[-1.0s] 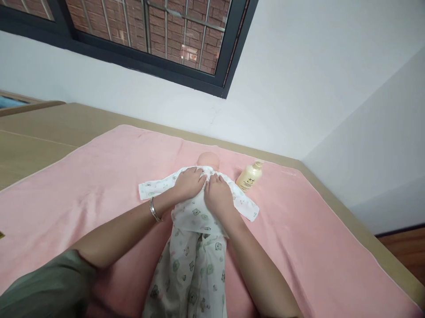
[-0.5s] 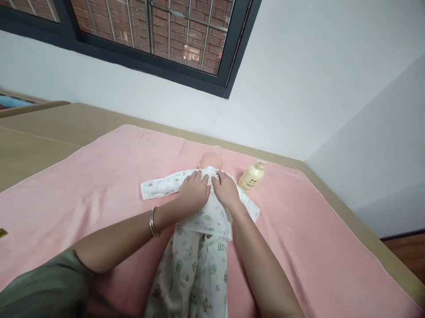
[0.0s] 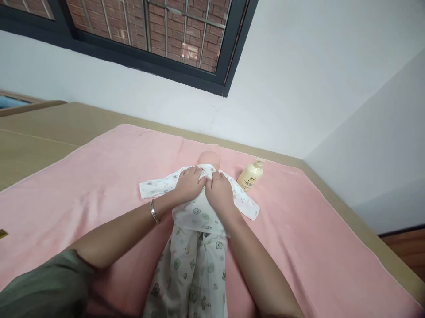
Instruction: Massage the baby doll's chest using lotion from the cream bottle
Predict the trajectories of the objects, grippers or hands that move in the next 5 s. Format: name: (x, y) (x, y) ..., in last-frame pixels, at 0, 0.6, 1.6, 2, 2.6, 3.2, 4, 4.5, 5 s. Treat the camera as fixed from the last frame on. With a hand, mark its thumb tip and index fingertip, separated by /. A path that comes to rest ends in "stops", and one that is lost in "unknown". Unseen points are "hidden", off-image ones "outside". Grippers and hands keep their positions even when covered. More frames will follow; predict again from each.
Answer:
left hand: (204, 175)/(203, 171) (204, 176)/(204, 169) (205, 186)/(206, 178) (202, 179)/(202, 177) (204, 177)/(200, 177) (203, 177)/(201, 172) (203, 175)/(202, 171) (203, 176)/(202, 172) (203, 180)/(201, 173)
right hand: (209, 178)/(211, 173) (210, 177)/(211, 171) (215, 176)/(214, 172) (210, 181)/(213, 183) (211, 181)/(215, 184) (210, 177)/(214, 175) (209, 179)/(214, 179) (209, 179)/(214, 176) (210, 177)/(216, 173)

